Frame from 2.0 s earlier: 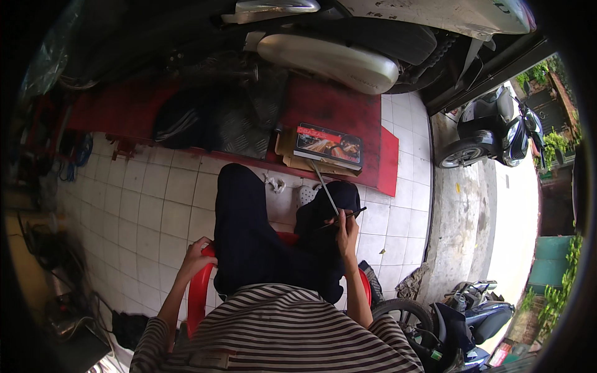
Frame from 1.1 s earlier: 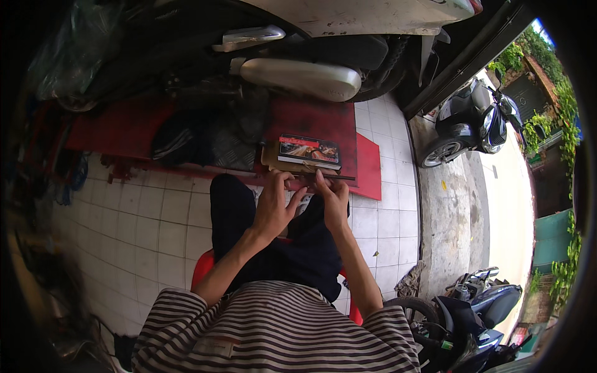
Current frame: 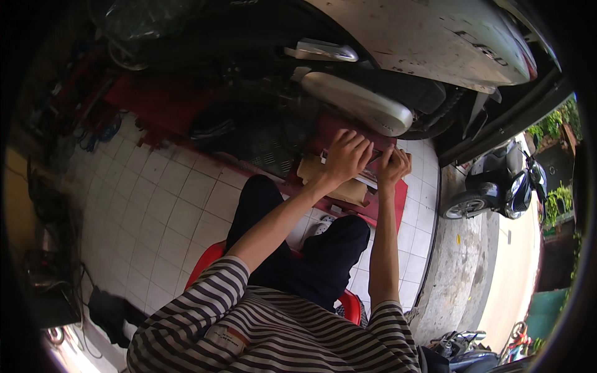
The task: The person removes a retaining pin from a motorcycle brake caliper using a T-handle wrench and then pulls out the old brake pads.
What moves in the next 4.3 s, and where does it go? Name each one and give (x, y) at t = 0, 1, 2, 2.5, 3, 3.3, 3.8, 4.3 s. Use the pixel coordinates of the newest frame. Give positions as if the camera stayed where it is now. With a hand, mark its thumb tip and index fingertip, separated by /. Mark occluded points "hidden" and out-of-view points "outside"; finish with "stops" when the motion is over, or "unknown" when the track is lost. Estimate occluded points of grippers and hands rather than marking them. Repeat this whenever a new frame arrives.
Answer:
metal T-handle wrench: (373, 158) (356, 174) (358, 180) (356, 203) (386, 142) (376, 135) (371, 137) (367, 141)
left hand: (371, 145)/(364, 148) (355, 145)/(347, 152) (352, 164)/(349, 164) (335, 210)/(334, 192) (351, 174)/(356, 167) (339, 157)/(339, 162) (362, 171)/(355, 161) (347, 173)/(343, 163)
right hand: (391, 144)/(387, 154) (380, 144)/(376, 157) (358, 178)/(365, 178) (363, 238)/(362, 229) (380, 189)/(378, 176) (365, 176)/(366, 165) (352, 184)/(356, 182) (359, 190)/(368, 185)

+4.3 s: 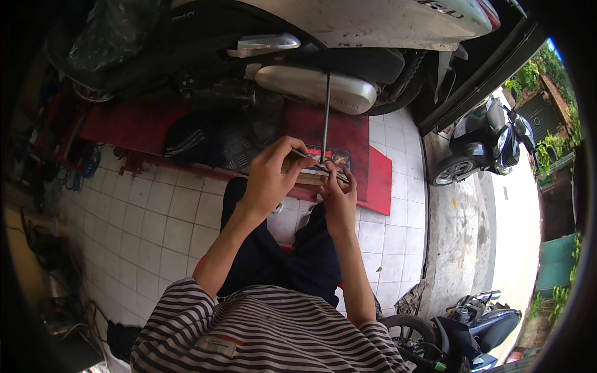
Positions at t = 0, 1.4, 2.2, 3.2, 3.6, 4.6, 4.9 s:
left hand: (309, 158)/(302, 149) (333, 163)/(330, 153) (331, 149)/(334, 153) (342, 139)/(340, 147) (339, 137)/(339, 143) (339, 133)/(343, 130) (336, 131)/(340, 128)
right hand: (329, 173)/(340, 165) (334, 180)/(356, 160) (368, 158)/(371, 150) (314, 187)/(323, 155) (300, 189)/(314, 161) (298, 188)/(323, 158) (344, 176)/(362, 157)

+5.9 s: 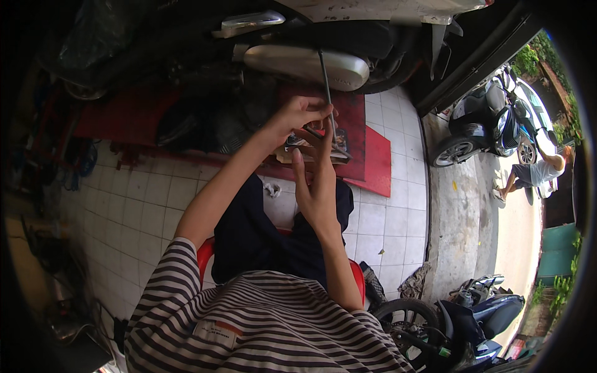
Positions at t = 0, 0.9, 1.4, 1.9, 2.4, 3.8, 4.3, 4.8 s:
metal T-handle wrench: (328, 97) (319, 99) (325, 96) (322, 101) (324, 97) (327, 100) (323, 108) (276, 166)
left hand: (333, 112)/(333, 117) (322, 111)/(326, 116) (329, 105)/(334, 109) (326, 104)/(332, 107) (328, 102)/(334, 105) (332, 98)/(340, 104) (325, 103)/(333, 110) (276, 174)/(283, 180)
right hand: (302, 153)/(333, 119) (289, 164)/(307, 130) (312, 164)/(323, 141) (320, 160)/(336, 140) (308, 158)/(328, 135) (316, 169)/(329, 146) (353, 189)/(354, 179) (329, 77)/(337, 71)

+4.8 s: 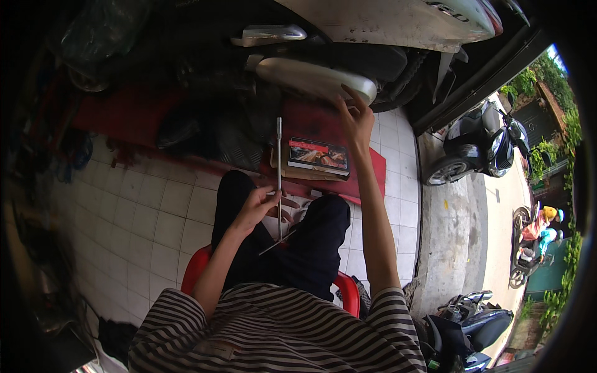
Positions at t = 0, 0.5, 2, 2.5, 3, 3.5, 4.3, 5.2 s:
metal T-handle wrench: (279, 182) (242, 205) (288, 223) (403, 163) (367, 131) (328, 148) (347, 132) (419, 107)
left hand: (279, 190)/(285, 196) (242, 210)/(249, 215) (281, 211)/(289, 213) (323, 173)/(308, 128) (374, 103)/(358, 51) (314, 123)/(314, 116) (304, 131)/(290, 112) (206, 195)/(202, 197)
right hand: (337, 97)/(344, 91) (329, 62)/(332, 67) (307, 251)/(309, 239) (438, 184)/(441, 178) (411, 94)/(416, 78) (342, 130)/(340, 118) (368, 142)/(366, 139) (428, 115)/(426, 121)

